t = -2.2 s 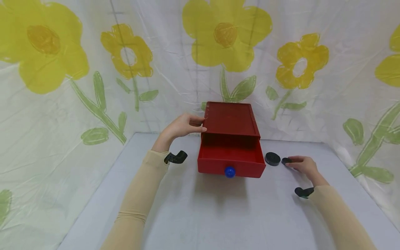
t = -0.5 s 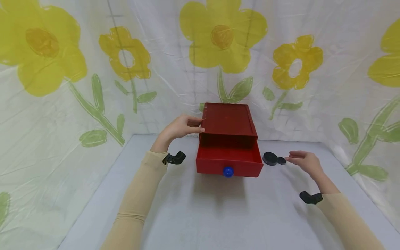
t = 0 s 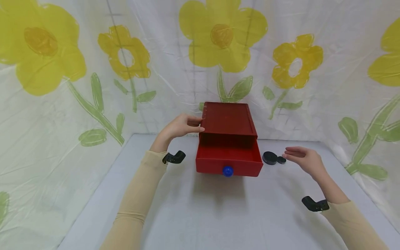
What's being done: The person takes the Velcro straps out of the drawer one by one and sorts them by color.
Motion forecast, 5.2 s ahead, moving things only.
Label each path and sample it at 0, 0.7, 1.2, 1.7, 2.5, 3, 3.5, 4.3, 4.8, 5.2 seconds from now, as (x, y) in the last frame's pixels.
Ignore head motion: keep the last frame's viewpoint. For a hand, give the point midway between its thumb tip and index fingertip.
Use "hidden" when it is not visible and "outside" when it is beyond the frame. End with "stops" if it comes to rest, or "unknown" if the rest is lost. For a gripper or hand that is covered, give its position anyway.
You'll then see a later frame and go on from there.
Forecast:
red drawer with blue knob: (229, 165) (229, 165) (229, 165) (229, 165) (229, 165) (228, 165) (227, 162) (227, 146) (227, 142) (227, 143)
right hand: (283, 152) (272, 152) (261, 157) (246, 166) (229, 177) (227, 177) (226, 171) (226, 152) (225, 147) (226, 147)

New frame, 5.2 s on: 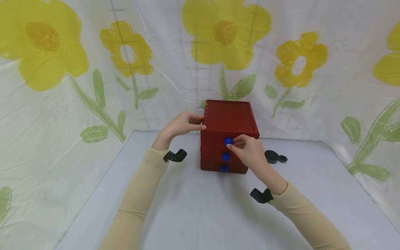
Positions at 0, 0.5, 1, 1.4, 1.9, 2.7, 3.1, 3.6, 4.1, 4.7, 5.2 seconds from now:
red drawer with blue knob: (226, 156) (226, 156) (226, 156) (226, 156) (226, 156) (227, 156) (226, 156) (226, 159) (227, 163) (227, 169) (227, 173)
right hand: (228, 145) (228, 145) (229, 148) (228, 157) (224, 161) (223, 159) (223, 160) (223, 164) (224, 170) (224, 177) (225, 182)

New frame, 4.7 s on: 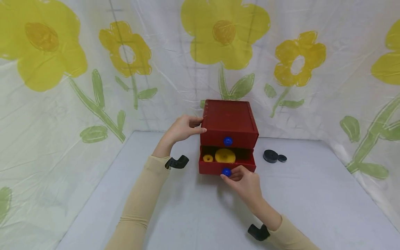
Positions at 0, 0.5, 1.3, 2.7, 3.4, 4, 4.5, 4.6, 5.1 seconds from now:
red drawer with blue knob: (227, 168) (227, 172) (227, 178) stops
large yellow Velcro roll: (225, 156) (225, 156) (225, 156) (225, 156) (225, 156) (225, 156) (225, 156) (222, 163) (224, 165)
right hand: (224, 176) (224, 181) (224, 188) (234, 178) (232, 162) (223, 161) (220, 162) stops

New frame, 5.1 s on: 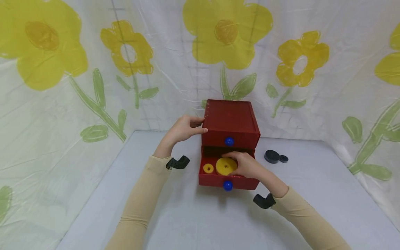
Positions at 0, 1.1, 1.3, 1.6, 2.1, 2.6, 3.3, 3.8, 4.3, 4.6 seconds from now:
large yellow Velcro roll: (226, 166) (225, 163) (227, 162) (231, 162) (239, 161) (249, 160) (262, 160) (270, 162) (273, 166) (273, 167)
right hand: (222, 166) (222, 163) (224, 163) (228, 162) (237, 161) (246, 159) (259, 159) (267, 162) (270, 166) (270, 167)

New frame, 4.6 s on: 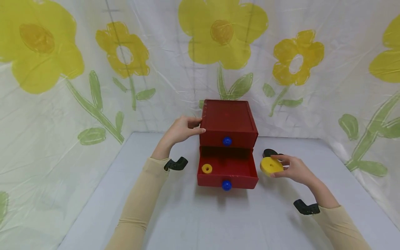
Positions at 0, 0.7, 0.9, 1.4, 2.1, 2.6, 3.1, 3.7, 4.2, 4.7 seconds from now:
right hand: (268, 166) (269, 169) (270, 170) (271, 170) (273, 169) (274, 168) (274, 168) (276, 162) (271, 157) (262, 156)

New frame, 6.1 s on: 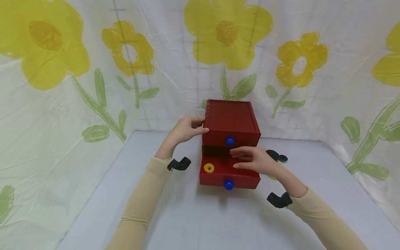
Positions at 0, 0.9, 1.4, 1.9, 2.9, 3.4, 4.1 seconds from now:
small yellow Velcro roll: (209, 168) (209, 168) (209, 168) (208, 168) (213, 164) (221, 161) (235, 157)
right hand: (230, 159) (210, 165) (207, 167) (206, 168) (210, 164) (219, 162) (233, 158)

